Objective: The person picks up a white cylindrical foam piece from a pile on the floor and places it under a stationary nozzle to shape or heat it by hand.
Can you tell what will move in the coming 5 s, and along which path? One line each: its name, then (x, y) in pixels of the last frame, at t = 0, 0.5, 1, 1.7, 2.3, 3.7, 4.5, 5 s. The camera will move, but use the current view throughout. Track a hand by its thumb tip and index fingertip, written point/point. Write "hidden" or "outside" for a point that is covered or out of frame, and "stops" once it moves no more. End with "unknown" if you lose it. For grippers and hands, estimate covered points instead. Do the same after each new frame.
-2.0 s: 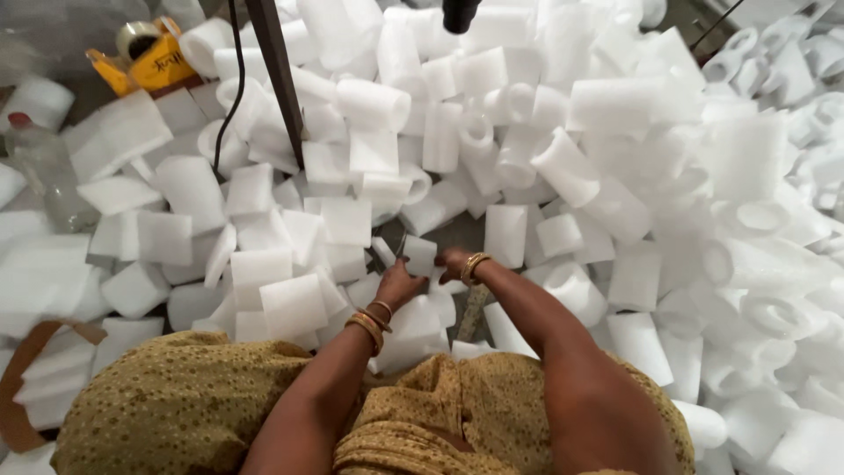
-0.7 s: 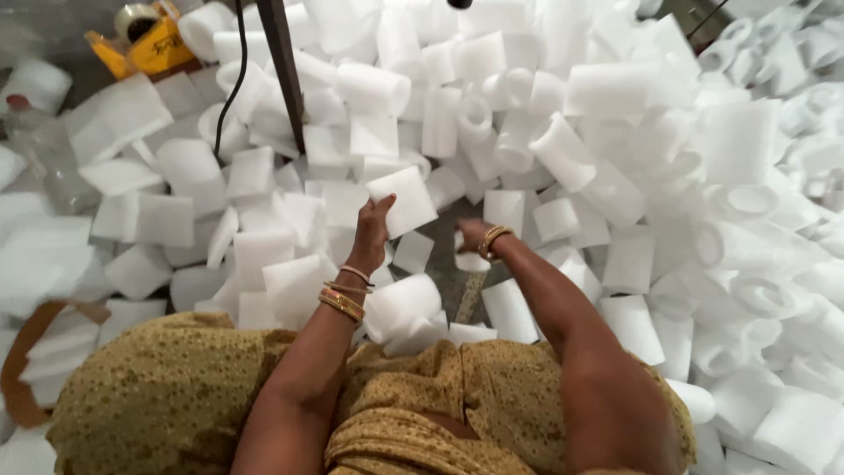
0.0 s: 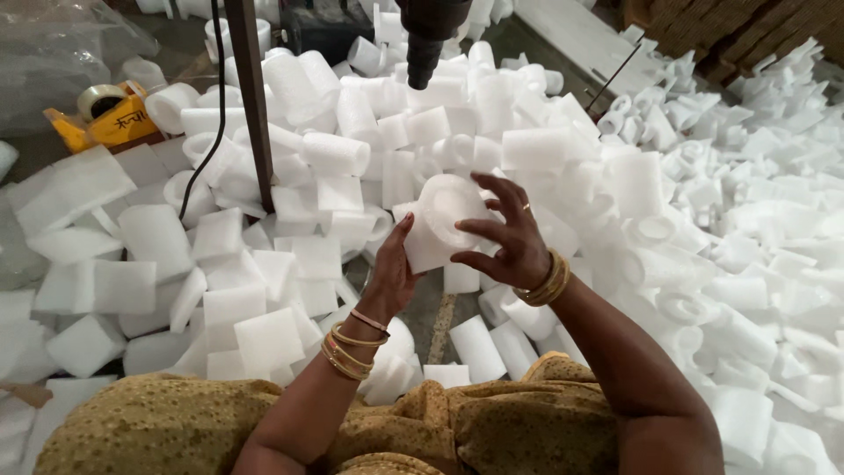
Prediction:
white foam tube: (455, 214) (467, 211) (413, 218) (379, 173) (384, 119) (400, 229) (391, 249) (371, 244)
flat white foam square: (417, 237) (423, 242) (384, 243) (354, 197) (358, 148) (367, 198) (358, 222) (340, 238)
left hand: (408, 216)/(429, 213) (418, 201)/(434, 215) (373, 204)/(398, 220) (325, 152)/(376, 175) (308, 104)/(371, 126) (350, 196)/(379, 170) (347, 200)/(372, 171) (329, 189)/(349, 188)
right hand: (452, 259)/(459, 222) (476, 269)/(482, 218) (401, 254)/(430, 173) (364, 198)/(391, 144) (367, 133)/(400, 81) (376, 271)/(425, 198) (403, 248)/(406, 226) (378, 235)/(383, 209)

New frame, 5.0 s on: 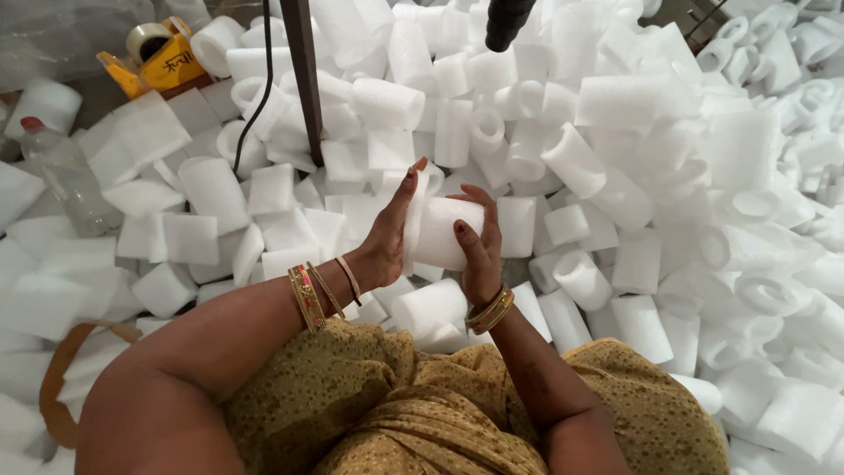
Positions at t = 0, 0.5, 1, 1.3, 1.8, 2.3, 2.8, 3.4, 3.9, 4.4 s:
white foam tube: (450, 234) (463, 233) (467, 239) (476, 231) (470, 232) (508, 172) (511, 208) hidden hidden hidden
flat white foam square: (415, 222) (432, 216) (441, 221) (442, 211) (439, 212) (472, 157) (489, 198) hidden hidden hidden
white foam tube: (429, 268) (429, 268) (429, 268) (429, 268) (429, 268) (429, 268) (429, 268) (429, 268) (415, 281) (433, 281)
flat white foam square: (364, 215) (364, 215) (364, 215) (364, 215) (364, 215) (364, 215) (364, 215) (364, 215) (364, 215) (333, 231)
left hand: (408, 171)/(425, 161) (429, 184)/(438, 154) (451, 198)/(462, 160) (438, 172)/(454, 153) (452, 184)/(460, 151) (437, 163)/(440, 139) (389, 243)/(381, 221) (360, 252)/(384, 233) (348, 250)/(371, 235) (347, 225)/(356, 213)
right hand: (460, 226)/(464, 191) (484, 219)/(475, 189) (481, 231)/(482, 208) (490, 229)/(496, 186) (475, 241)/(502, 183) (531, 171)/(528, 155) (542, 159)/(544, 149) (417, 265)/(426, 244) (418, 299)/(417, 260) (426, 280)/(448, 275)

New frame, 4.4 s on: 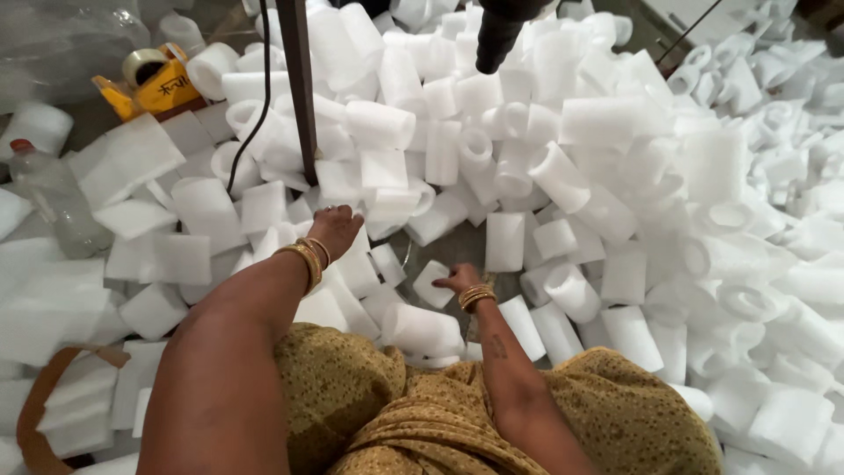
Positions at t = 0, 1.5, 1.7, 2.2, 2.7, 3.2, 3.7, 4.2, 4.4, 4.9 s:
white foam tube: (434, 284) (488, 232) (485, 224) (465, 173) (475, 85) (474, 86) (463, 145) (478, 226) (491, 245) (494, 254)
flat white foam square: (342, 232) (440, 241) (440, 234) (426, 194) (437, 108) (433, 106) (419, 150) (437, 215) (453, 233) (466, 241)
left hand: (348, 231)/(357, 219) (439, 187)/(460, 188) (430, 182)/(450, 187) (403, 130)/(451, 149) (394, 66)/(465, 87) (394, 67)/(460, 86) (396, 101)/(449, 112) (440, 179)/(462, 134) (447, 205)/(463, 152) (442, 184)/(463, 144)
right hand: (427, 283)/(448, 279) (472, 242)/(520, 184) (463, 236)/(514, 181) (453, 195)/(488, 134) (470, 110)/(499, 48) (470, 107)/(502, 50) (462, 175)/(500, 105) (468, 251)/(512, 176) (466, 267)/(509, 186) (511, 226)/(491, 191)

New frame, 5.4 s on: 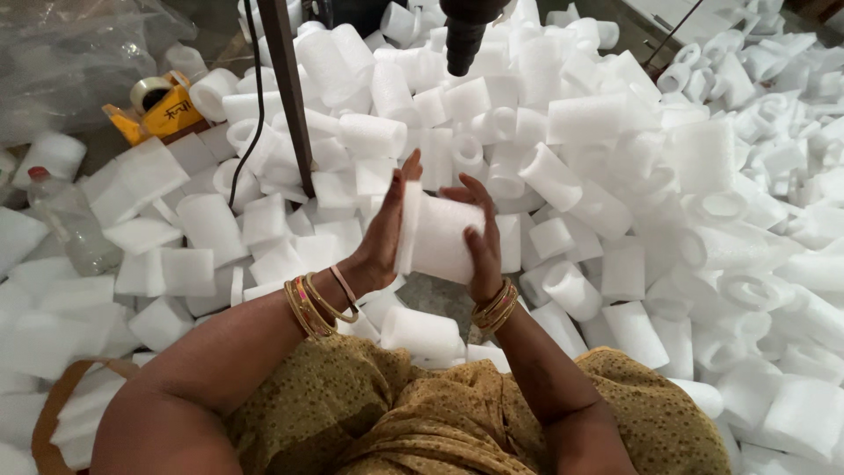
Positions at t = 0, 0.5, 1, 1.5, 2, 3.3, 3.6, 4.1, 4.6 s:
white foam tube: (447, 239) (443, 245) (452, 245) (440, 245) (422, 229) hidden hidden hidden hidden
flat white foam square: (409, 228) (403, 242) (412, 240) (402, 240) (384, 219) hidden hidden hidden hidden
left hand: (395, 176)/(417, 158) (397, 180)/(425, 161) (406, 187)/(429, 150) (412, 181)/(436, 167) (396, 185)/(411, 146) (327, 331)/(332, 315) (320, 335)/(327, 320) (331, 336)/(333, 323) (357, 295)/(355, 296)
right hand: (465, 232)/(464, 177) (453, 261)/(471, 177) (474, 246)/(478, 175) (440, 276)/(454, 205) (459, 221)/(451, 182) (457, 140)/(454, 130) (396, 234)/(403, 209) (387, 233)/(396, 209) (392, 229)/(408, 199)

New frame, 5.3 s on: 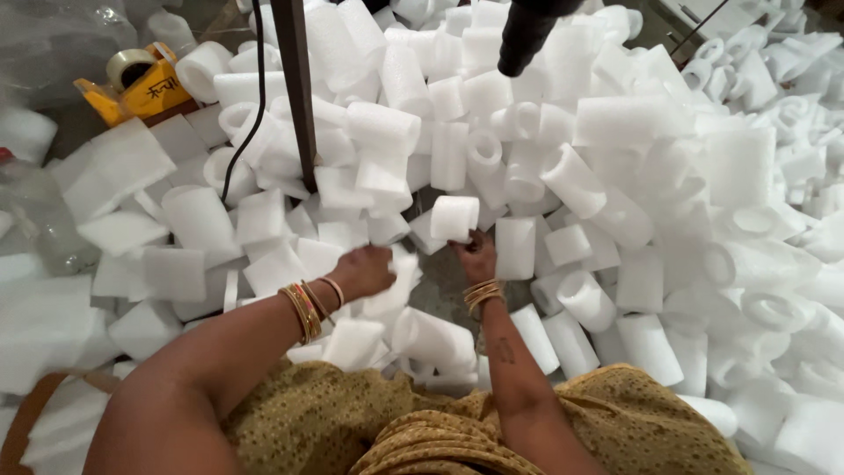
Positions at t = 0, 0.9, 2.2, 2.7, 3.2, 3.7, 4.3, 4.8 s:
white foam tube: (454, 218) (477, 276) (501, 242) (498, 154) (511, 97) (492, 132) (513, 280) (497, 307)
flat white foam square: (393, 281) (440, 257) (456, 252) (453, 178) (463, 129) (456, 150) (484, 240) (459, 283)
left hand: (390, 274)/(383, 262) (440, 239)/(452, 243) (445, 212)/(470, 228) (409, 128)/(480, 147) (396, 83)/(476, 98) (399, 99)/(470, 110) (467, 248)/(500, 194) (452, 280)/(490, 222)
right hand: (449, 240)/(465, 226) (465, 325)/(489, 276) (467, 278)/(536, 208) (478, 177)/(521, 114) (491, 118)/(540, 54) (475, 160)/(535, 94) (483, 294)/(562, 255) (502, 321)/(527, 272)

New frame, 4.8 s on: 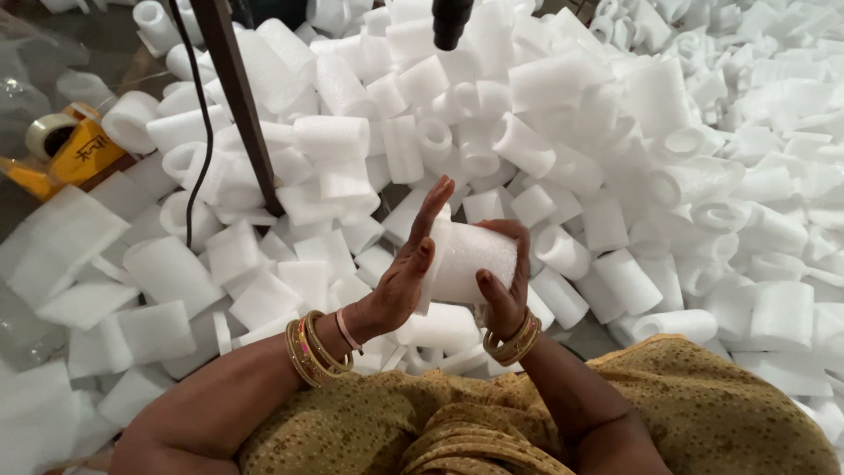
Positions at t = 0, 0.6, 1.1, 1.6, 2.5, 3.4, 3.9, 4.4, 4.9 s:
white foam tube: (473, 263) (460, 269) (467, 280) (453, 298) (460, 271) (476, 187) hidden hidden hidden
flat white foam square: (433, 259) (421, 260) (431, 266) (419, 283) (424, 260) (442, 186) hidden hidden hidden
left hand: (428, 245)/(447, 187) (402, 217)/(434, 184) (423, 241)/(451, 191) (425, 257)/(451, 203) (432, 244)/(441, 188) (363, 239)/(366, 230) (393, 330)/(385, 304) (396, 308)/(387, 278) (409, 328)/(396, 293)
right hand: (481, 274)/(490, 226) (457, 297)/(476, 237) (497, 320)/(484, 242) (473, 391)/(481, 277) (520, 242)/(491, 196) (492, 182)/(492, 176) (517, 53)/(517, 40) (458, 225)/(455, 216) (501, 317)/(510, 280)

